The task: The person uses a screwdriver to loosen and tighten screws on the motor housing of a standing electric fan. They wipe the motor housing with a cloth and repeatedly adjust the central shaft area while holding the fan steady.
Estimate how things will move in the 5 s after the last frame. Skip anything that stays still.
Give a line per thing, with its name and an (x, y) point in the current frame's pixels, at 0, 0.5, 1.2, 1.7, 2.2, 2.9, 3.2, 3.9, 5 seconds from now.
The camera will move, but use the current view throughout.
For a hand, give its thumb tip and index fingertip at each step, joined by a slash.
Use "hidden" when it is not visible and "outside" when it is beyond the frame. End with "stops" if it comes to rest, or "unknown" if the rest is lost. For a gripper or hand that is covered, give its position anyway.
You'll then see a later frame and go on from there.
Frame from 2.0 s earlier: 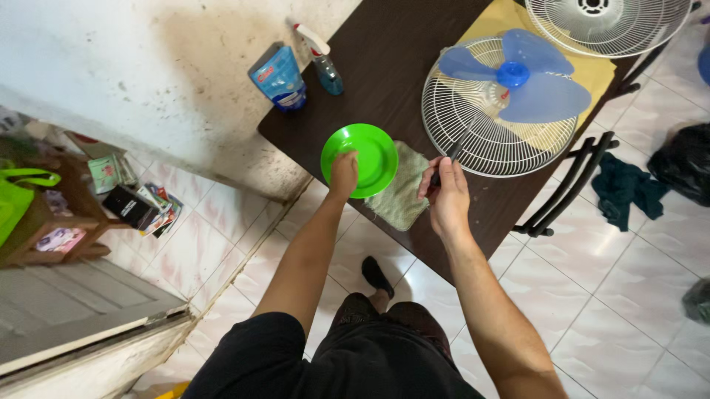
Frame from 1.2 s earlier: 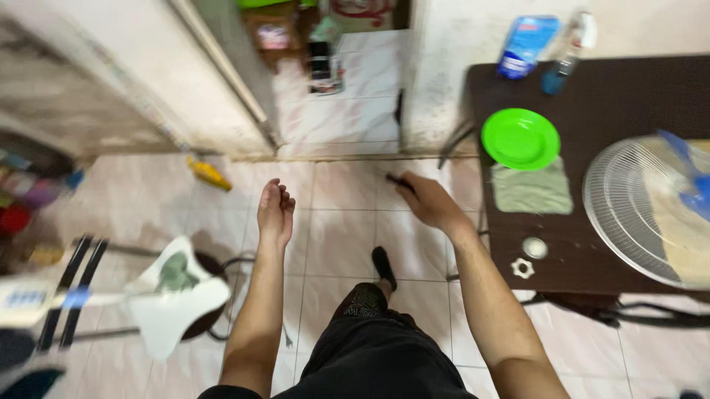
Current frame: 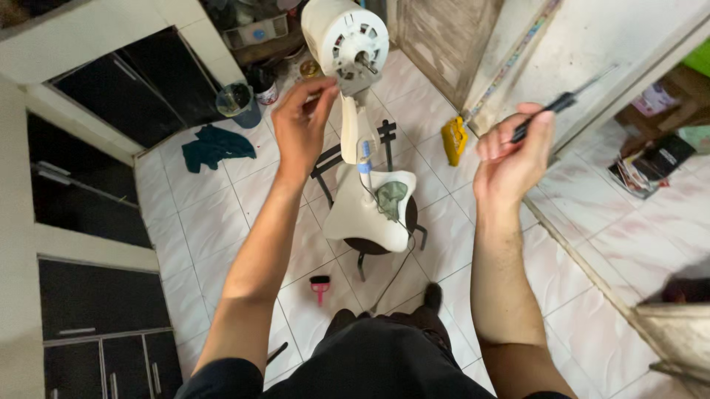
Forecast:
black-handled screwdriver: (560, 104) (446, 75) (443, 66) (433, 73) (414, 76) (397, 78) (396, 82) (395, 79) (384, 61)
left hand: (334, 91)/(331, 83) (360, 40)/(354, 29) (358, 38)/(353, 26) (350, 48)/(356, 29) (371, 63)/(357, 4) (362, 52)/(362, 11) (365, 54)/(366, 13) stops
right hand: (545, 121)/(520, 115) (451, 95)/(444, 99) (451, 83)/(440, 92) (443, 90)/(436, 95) (426, 92)/(424, 80) (403, 96)/(407, 80) (399, 97)/(406, 83) (399, 94)/(407, 77) (402, 88)/(402, 73)

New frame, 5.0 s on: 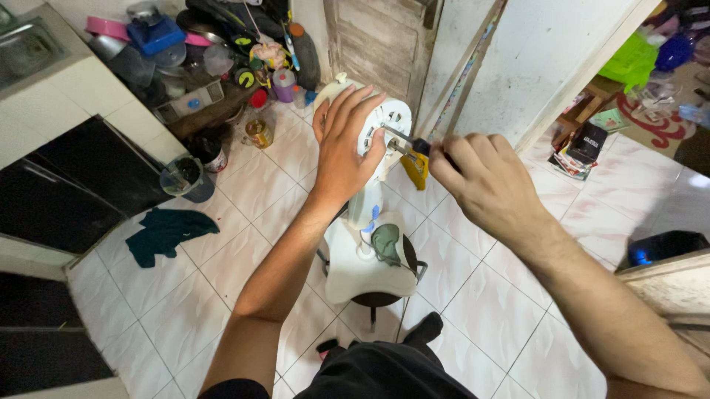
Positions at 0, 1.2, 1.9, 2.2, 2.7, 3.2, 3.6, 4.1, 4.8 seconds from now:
left hand: (381, 134)/(380, 98) (380, 145)/(383, 100) (383, 147)/(387, 102) (383, 148)/(389, 103) (384, 148)/(390, 102) (381, 145)/(386, 101) (380, 145)/(375, 91) (383, 152)/(375, 97) (360, 139)/(376, 98)
right hand: (445, 167)/(443, 154) (448, 136)/(451, 136) (447, 173)/(449, 153) (444, 161)/(453, 148) (449, 164)/(436, 145) (450, 170)/(446, 153) (436, 173)/(443, 155) (442, 160)/(458, 147) (454, 165)/(447, 139)

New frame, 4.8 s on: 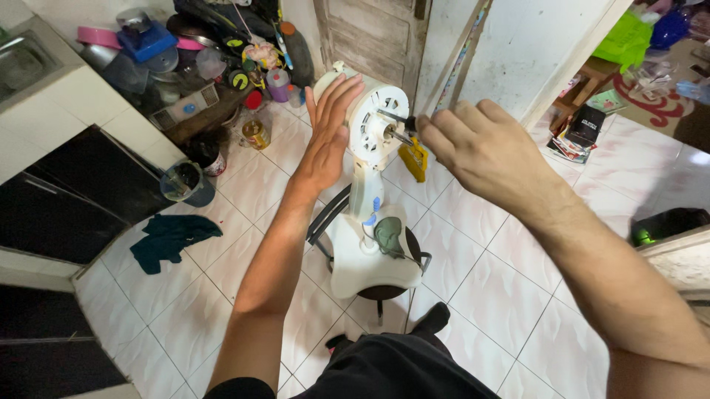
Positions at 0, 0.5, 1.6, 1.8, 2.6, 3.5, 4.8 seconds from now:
black-handled screwdriver: (409, 123) (414, 119) (415, 129) (416, 131) (415, 128) (419, 135) (416, 130)
right hand: (440, 147)/(432, 122) (437, 142)/(437, 123) (426, 148)/(423, 131) (433, 141)/(429, 154) (419, 130)/(431, 154) (439, 124)/(439, 159) (416, 146)/(441, 142)

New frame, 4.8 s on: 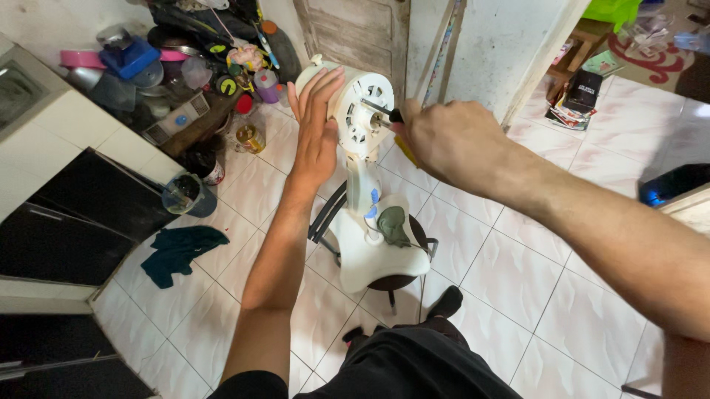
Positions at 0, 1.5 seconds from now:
black-handled screwdriver: (395, 115) (410, 117)
left hand: (334, 118)/(341, 80) (359, 139)/(341, 82)
right hand: (397, 132)/(422, 125) (418, 127)/(418, 139)

